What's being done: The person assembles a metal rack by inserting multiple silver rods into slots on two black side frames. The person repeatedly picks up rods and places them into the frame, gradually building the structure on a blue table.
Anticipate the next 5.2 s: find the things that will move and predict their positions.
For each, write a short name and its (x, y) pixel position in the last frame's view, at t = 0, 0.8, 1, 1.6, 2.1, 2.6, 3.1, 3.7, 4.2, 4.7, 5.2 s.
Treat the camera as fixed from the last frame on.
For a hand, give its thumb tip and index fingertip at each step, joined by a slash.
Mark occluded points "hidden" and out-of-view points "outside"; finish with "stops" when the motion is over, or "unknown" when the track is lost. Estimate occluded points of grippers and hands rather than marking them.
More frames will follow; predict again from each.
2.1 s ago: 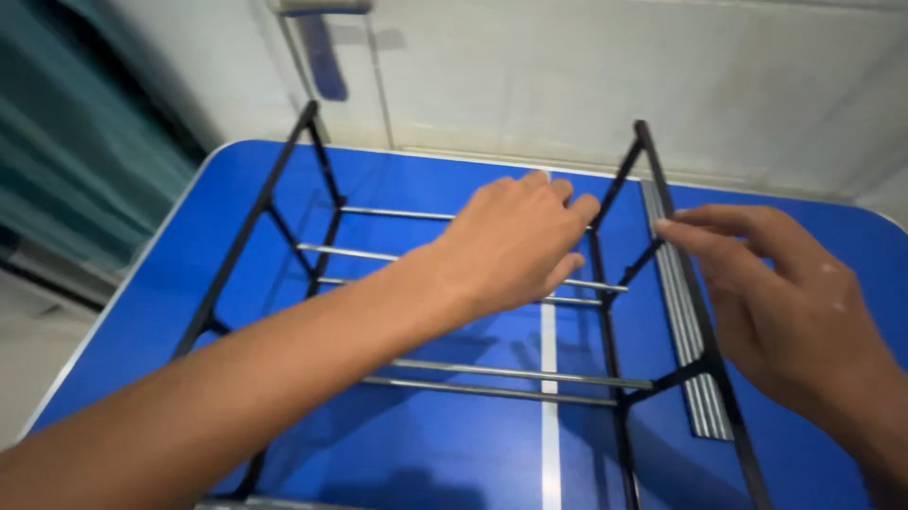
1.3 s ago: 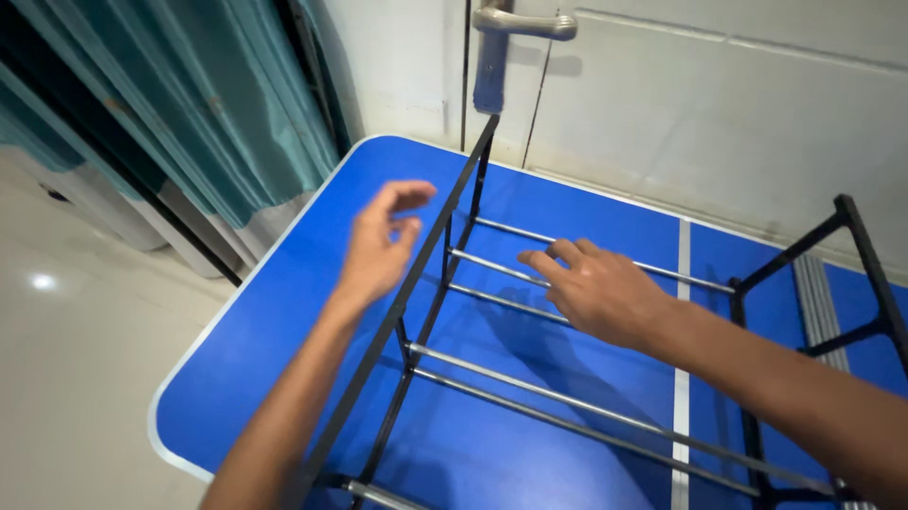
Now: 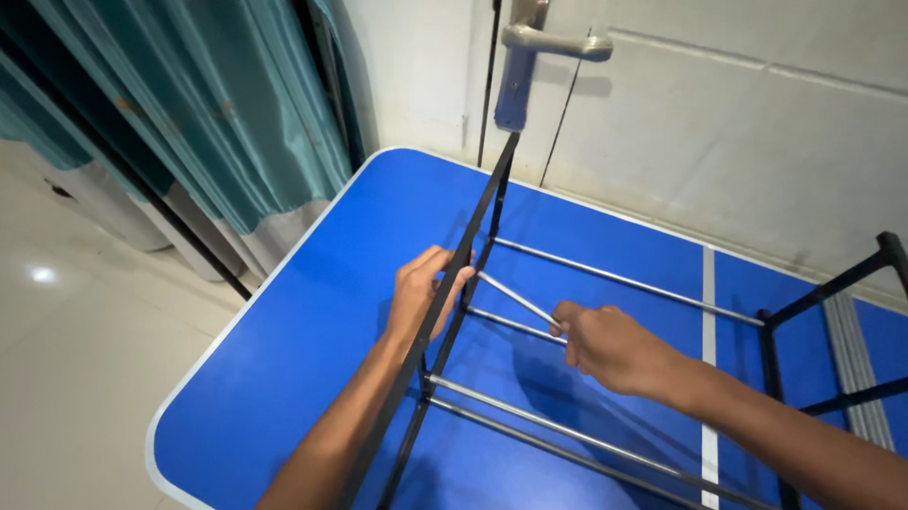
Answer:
silver metal rod: (617, 357) (695, 201) (843, 209) outside outside (890, 473) (875, 480) (884, 477) (892, 467) (896, 465) (905, 460)
left hand: (472, 270)/(472, 257) (585, 169)/(646, 124) (659, 130)/(722, 96) outside outside outside outside outside outside outside outside
right hand: (571, 334)/(561, 334) (664, 185)/(640, 140) (792, 180)/(770, 122) outside outside (888, 477)/outside (873, 480)/(884, 463) (881, 481)/(891, 445) (885, 478)/(889, 443) (890, 475)/(896, 441) outside

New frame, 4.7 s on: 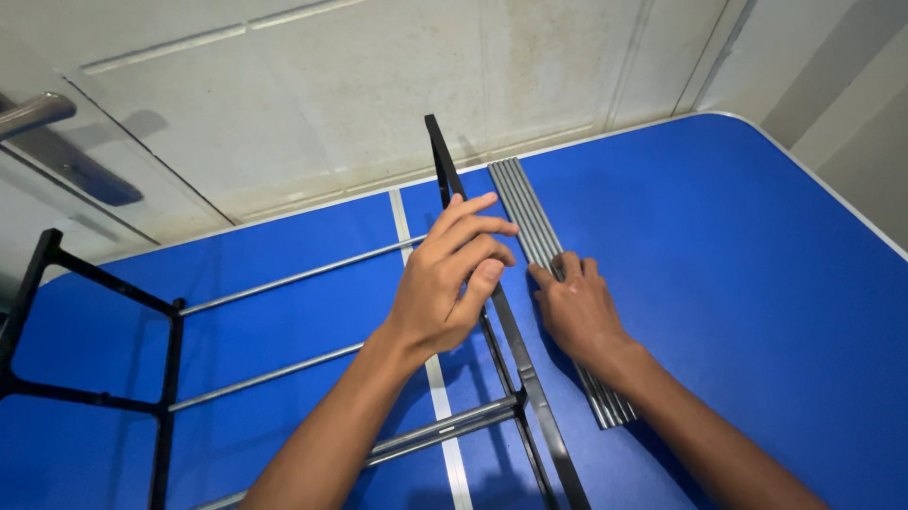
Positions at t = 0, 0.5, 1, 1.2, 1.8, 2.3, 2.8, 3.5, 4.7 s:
silver metal rod: (333, 462) (333, 462) (333, 462) (312, 452) (303, 392) (296, 395) (311, 395) (278, 424) (279, 413)
black rack frame with silver crossbars: (312, 411) (312, 411) (312, 411) (312, 411) (315, 362) (315, 361) (323, 359) stops
left hand: (501, 261)/(505, 264) (504, 253)/(511, 249) (468, 333)/(456, 299) (492, 416)/(482, 392) (476, 339)/(467, 329) (485, 339)/(480, 330) (484, 359)/(470, 339) (438, 330)/(411, 286) outside
right hand: (540, 297)/(532, 267) (536, 294)/(532, 259) (527, 320)/(498, 264) (514, 333)/(484, 296) (507, 332)/(487, 258) (511, 329)/(489, 254) (507, 326)/(485, 254) (486, 337)/(457, 261) outside/(103, 491)

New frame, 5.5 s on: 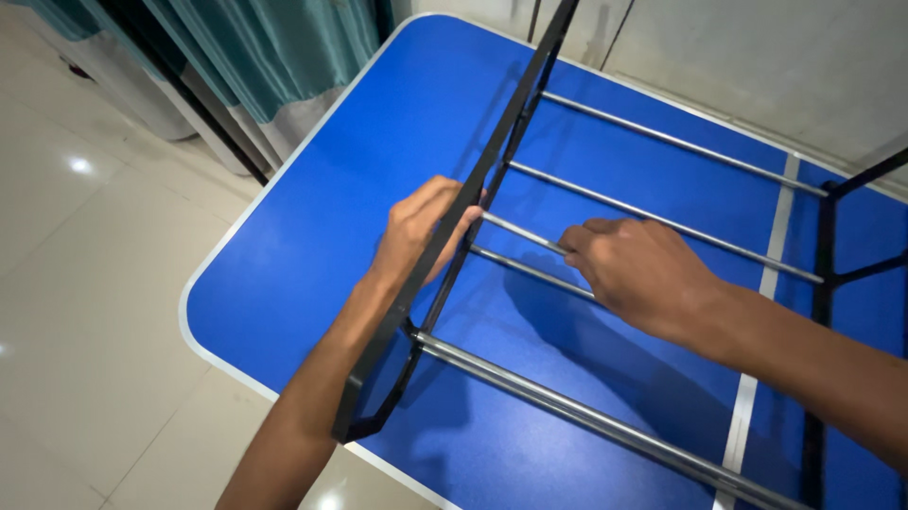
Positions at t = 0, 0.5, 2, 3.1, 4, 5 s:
silver metal rod: (638, 283) (644, 286) (901, 141) outside (896, 379) outside
left hand: (478, 206)/(478, 192) (473, 202)/(475, 187) (574, 48)/outside outside outside outside
right hand: (567, 265)/(571, 253) (568, 262)/(569, 252) (765, 114)/(747, 53) outside outside outside

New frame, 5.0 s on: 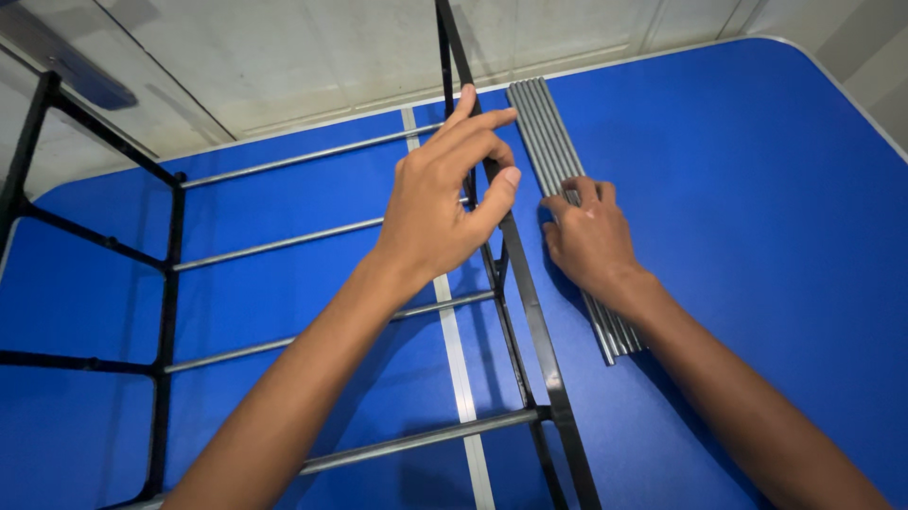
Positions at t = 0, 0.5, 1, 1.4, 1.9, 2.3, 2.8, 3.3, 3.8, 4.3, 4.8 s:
silver metal rod: (340, 459) (340, 459) (340, 459) (340, 459) (315, 452) (302, 419) (310, 419) (288, 413) (265, 415) (289, 431) (246, 463)
black rack frame with silver crossbars: (324, 283) (324, 283) (324, 283) (324, 283) (324, 283) (295, 280) (297, 282) (275, 290) (248, 295) (261, 311) (204, 342)
left hand: (510, 178)/(500, 168) (513, 176)/(503, 168) (514, 175)/(504, 167) (525, 164)/(510, 132) (507, 443)/(486, 397) (470, 403)/(448, 381) (460, 403)/(428, 388) (371, 395)/(318, 423) (368, 395)/(304, 430) (368, 400)/(330, 415) (191, 414)/(144, 397)
right hand: (549, 230)/(545, 206) (551, 224)/(542, 201) (550, 225)/(542, 202) (539, 211)/(538, 177) (551, 266)/(538, 217) (519, 297)/(501, 208) (516, 283)/(504, 206) (512, 277)/(497, 208) (515, 276)/(501, 203) (507, 273)/(496, 201) (415, 362)/(386, 295)

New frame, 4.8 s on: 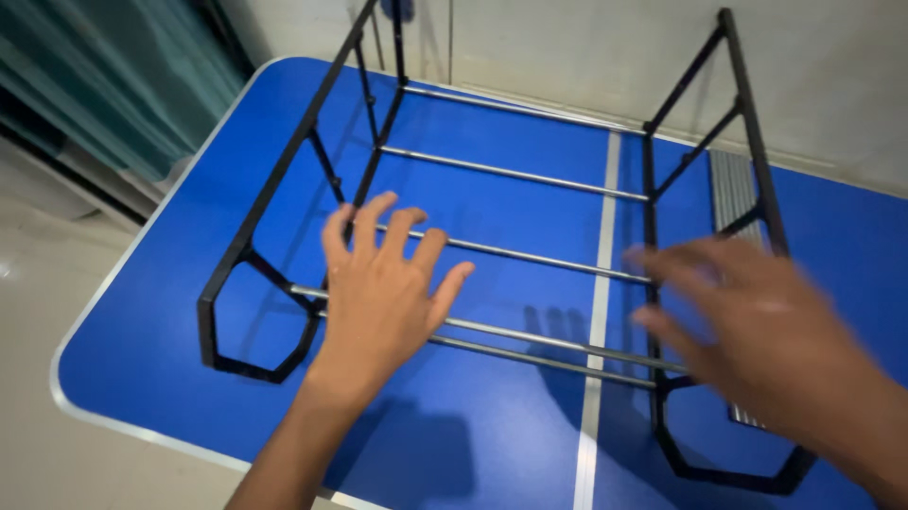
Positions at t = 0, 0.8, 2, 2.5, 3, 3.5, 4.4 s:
silver metal rod: (485, 329) (467, 315) (519, 318) (531, 312) (526, 312) stops
black rack frame with silver crossbars: (504, 220) (500, 212) (565, 218) (570, 214) (570, 216) (566, 213) (547, 215)
left hand: (463, 269)/(435, 237) (327, 213)/(331, 179) (695, 378)/(707, 367) (713, 370)/(715, 358) (707, 374)/(719, 353) (715, 377)/(711, 360) (704, 387)/(694, 344)
right hand: (654, 325)/(647, 260) (659, 365)/(608, 334) (783, 372)/(786, 359) (737, 368)/(746, 348) (733, 369)/(746, 345) (733, 372)/(739, 346) (897, 429)/(888, 403)

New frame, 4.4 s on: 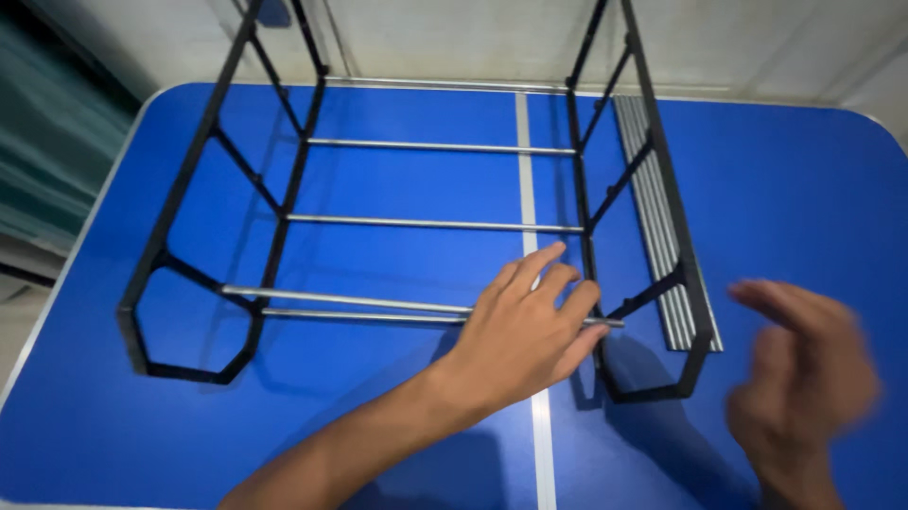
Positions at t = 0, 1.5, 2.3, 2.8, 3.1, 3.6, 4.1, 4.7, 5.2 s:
silver metal rod: (418, 306) (368, 300) (314, 296) (146, 130) outside outside outside (671, 209) (667, 208)
left hand: (606, 333)/(590, 294) (186, 295)/(184, 280) (83, 310)/(77, 291) outside outside (754, 29)/outside (884, 126)/outside (745, 148)/(752, 121) (744, 136)/(748, 124)
right hand: (778, 331)/(767, 309) (261, 300)/(253, 289) (235, 288)/(204, 258) outside (273, 59)/outside outside (903, 218)/outside (674, 215)/(676, 203) (671, 217)/(662, 214)

